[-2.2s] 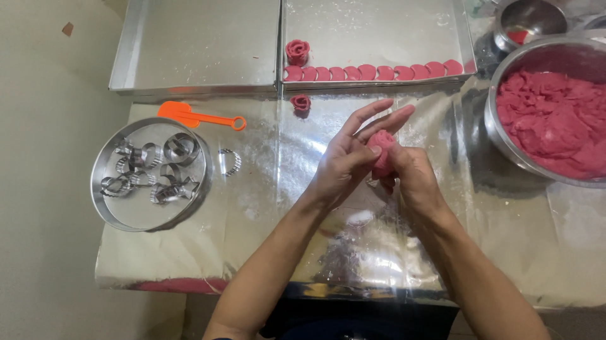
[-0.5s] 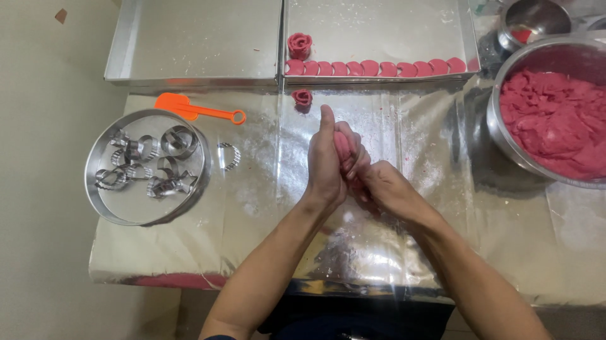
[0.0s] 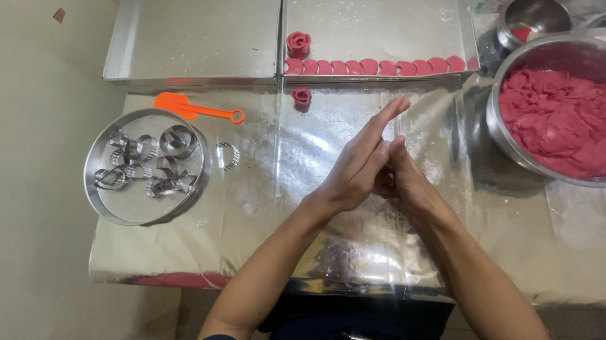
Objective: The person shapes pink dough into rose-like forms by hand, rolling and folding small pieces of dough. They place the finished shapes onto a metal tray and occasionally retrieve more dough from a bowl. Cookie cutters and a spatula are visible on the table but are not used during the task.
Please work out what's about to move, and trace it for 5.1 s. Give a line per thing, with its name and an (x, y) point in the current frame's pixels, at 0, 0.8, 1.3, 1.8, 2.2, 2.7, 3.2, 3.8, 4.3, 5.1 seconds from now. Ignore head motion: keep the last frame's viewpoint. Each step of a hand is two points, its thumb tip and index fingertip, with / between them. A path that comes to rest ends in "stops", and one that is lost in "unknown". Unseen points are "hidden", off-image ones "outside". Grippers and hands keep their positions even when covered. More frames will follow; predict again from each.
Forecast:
lump of pink dough: (386, 162) (378, 142) (368, 156) (349, 153) (368, 147) (356, 150) (403, 169) (384, 155) (341, 139) (419, 155)
left hand: (386, 141)/(400, 95) (392, 139)/(399, 128) (352, 118)/(398, 122) (317, 106)/(352, 147) (344, 110)/(382, 110) (341, 123)/(373, 148) (411, 173)/(403, 116) (427, 177)/(386, 105) (353, 116)/(368, 117) (351, 132)/(390, 96)
right hand: (399, 137)/(369, 173) (406, 131)/(377, 166) (375, 142)/(367, 194) (340, 175)/(359, 199) (374, 145)/(376, 184) (397, 132)/(343, 141) (433, 116)/(382, 129) (457, 115)/(376, 99) (442, 121)/(375, 108) (427, 129)/(395, 162)

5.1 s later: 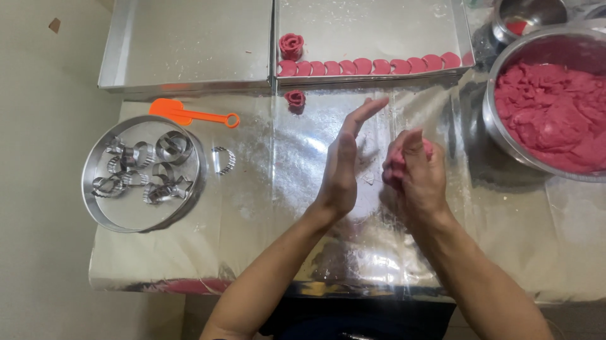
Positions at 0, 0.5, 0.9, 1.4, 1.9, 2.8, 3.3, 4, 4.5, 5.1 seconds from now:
lump of pink dough: (413, 157) (365, 149) (331, 127) (336, 123) (326, 135) (335, 138) (405, 145) (395, 156) (380, 129) (320, 137)
left hand: (341, 136)/(382, 98) (348, 117)/(375, 109) (308, 95)/(341, 116) (338, 103)/(356, 122) (326, 100)/(341, 105) (309, 105)/(347, 142) (341, 118)/(385, 127) (335, 114)/(366, 131) (360, 119)/(383, 114) (294, 101)/(326, 144)
right hand: (420, 130)/(390, 164) (410, 138)/(360, 131) (427, 133)/(367, 135) (426, 121)/(373, 134) (427, 117)/(373, 136) (403, 122)/(369, 113) (415, 115)/(394, 118) (412, 117)/(397, 168) (403, 125)/(388, 100) (429, 113)/(380, 132)

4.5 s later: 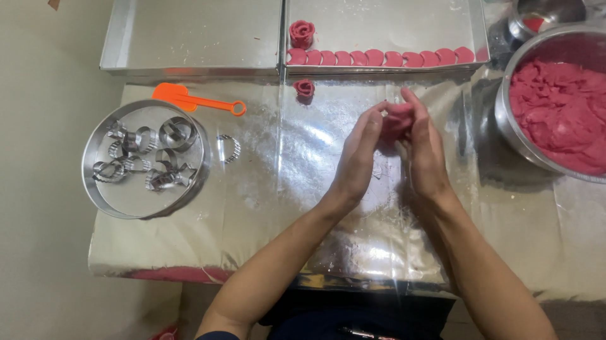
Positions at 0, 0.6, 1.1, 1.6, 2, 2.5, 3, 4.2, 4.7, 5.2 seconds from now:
lump of pink dough: (396, 121) (332, 127) (411, 127) (432, 139) (382, 149) (353, 166) (393, 155) (353, 156) (413, 146) (381, 161)
left hand: (378, 109)/(397, 106) (308, 89)/(339, 135) (382, 125)/(416, 104) (375, 122)/(405, 126) (340, 112)/(390, 116) (333, 101)/(364, 144) (392, 153)/(414, 148) (329, 102)/(356, 151) (344, 132)/(409, 121) (357, 108)/(411, 125)
right hand: (423, 116)/(403, 92) (448, 106)/(394, 124) (438, 113)/(407, 94) (445, 106)/(434, 156) (400, 165)/(379, 113) (433, 146)/(391, 112) (421, 111)/(384, 125) (452, 144)/(398, 122) (439, 106)/(406, 126) (367, 181)/(378, 123)

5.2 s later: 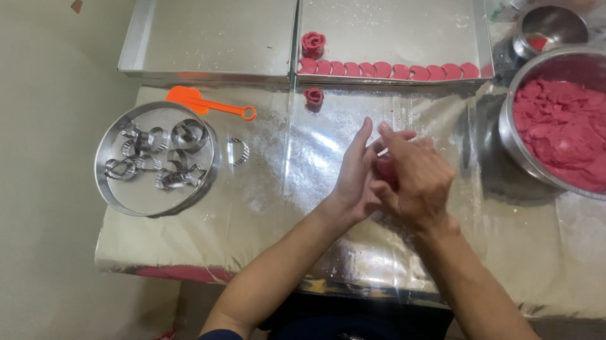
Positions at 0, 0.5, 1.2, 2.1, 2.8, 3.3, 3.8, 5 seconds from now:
lump of pink dough: (385, 169) (356, 162) (384, 183) (403, 172) (402, 174) (399, 176) (400, 167) (369, 163)
small pink dough rose: (313, 97) (313, 97) (313, 97) (314, 97) (281, 58) (271, 57) stops
left hand: (364, 117)/(416, 136) (329, 107)/(360, 162) (379, 120)/(379, 109) (318, 106)/(303, 70) (287, 65)/(277, 23) (275, 70)/(271, 38) (257, 22)/(257, 12) (345, 113)/(377, 161)
right hand: (372, 188)/(384, 132) (429, 129)/(376, 133) (393, 141)/(384, 173) (407, 134)/(401, 155) (403, 143)/(398, 152) (393, 146)/(396, 156) (422, 127)/(389, 136) (433, 130)/(381, 130)

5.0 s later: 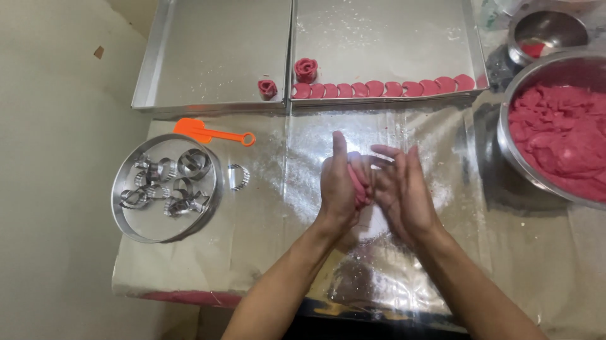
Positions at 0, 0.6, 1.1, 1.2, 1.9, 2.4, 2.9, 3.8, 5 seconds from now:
lump of pink dough: (357, 184) (421, 200) (368, 168) (368, 168) (344, 171) (333, 170) (324, 160) (332, 173) (352, 180)
left hand: (331, 136)/(365, 182) (370, 153)/(396, 155) (359, 151)/(378, 153) (356, 150)/(381, 151) (331, 145)/(361, 159) (331, 142)/(341, 147) (296, 138)/(335, 143) (324, 139)/(350, 164) (343, 152)/(360, 184)
right hand: (418, 148)/(371, 149) (431, 140)/(419, 196) (441, 179)/(395, 145) (452, 156)/(407, 142) (481, 129)/(401, 120) (476, 131)/(407, 132) (408, 153)/(410, 135) (444, 135)/(420, 165) (405, 146)/(363, 153)

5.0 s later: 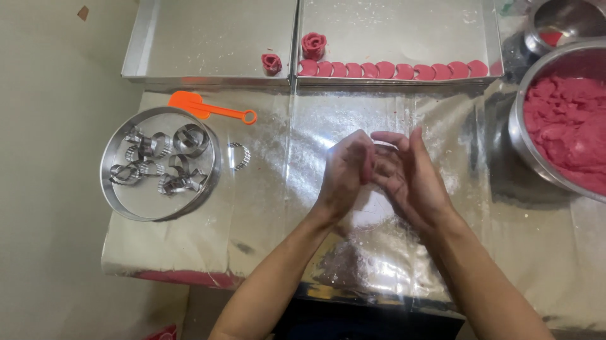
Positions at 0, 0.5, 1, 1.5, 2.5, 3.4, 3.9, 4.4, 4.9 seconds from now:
lump of pink dough: (366, 163) (420, 177) (375, 164) (348, 178) (438, 169) (376, 173) (441, 177) (367, 162) (352, 171)
left hand: (360, 134)/(374, 168) (344, 133)/(393, 128) (340, 124)/(395, 137) (334, 122)/(352, 173) (354, 132)/(403, 143) (368, 143)/(389, 162) (362, 138)/(400, 143) (343, 125)/(379, 137) (325, 122)/(350, 163)
right hand: (422, 131)/(375, 137) (438, 131)/(414, 162) (395, 204)/(391, 126) (437, 135)/(398, 131) (411, 155)/(415, 180) (402, 140)/(367, 147) (459, 128)/(436, 179) (407, 204)/(373, 146) (411, 135)/(377, 134)

